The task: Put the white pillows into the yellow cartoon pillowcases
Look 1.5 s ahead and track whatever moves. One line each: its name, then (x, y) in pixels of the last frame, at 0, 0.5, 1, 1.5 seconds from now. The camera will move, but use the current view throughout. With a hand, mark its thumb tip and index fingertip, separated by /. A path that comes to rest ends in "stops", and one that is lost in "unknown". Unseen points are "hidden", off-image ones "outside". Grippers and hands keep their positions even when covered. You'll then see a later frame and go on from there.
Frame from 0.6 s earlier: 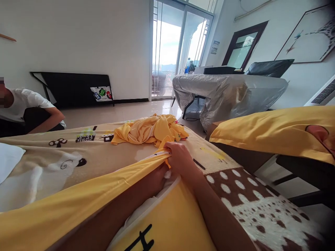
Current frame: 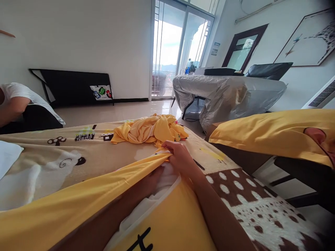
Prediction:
left hand: (159, 165)/(159, 156) (167, 173)/(169, 171) (169, 172)/(174, 164) (166, 162)/(165, 155)

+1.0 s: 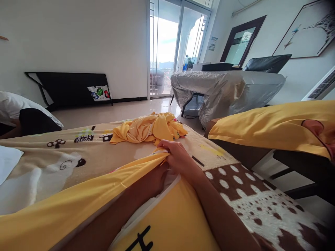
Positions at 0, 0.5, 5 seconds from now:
yellow rabbit-print pillowcase: (118, 194) (115, 193) outside
left hand: (168, 170)/(173, 161) (164, 160)/(164, 154) unknown
right hand: (170, 158)/(157, 152) (168, 156)/(157, 152) (280, 52)/(257, 76)

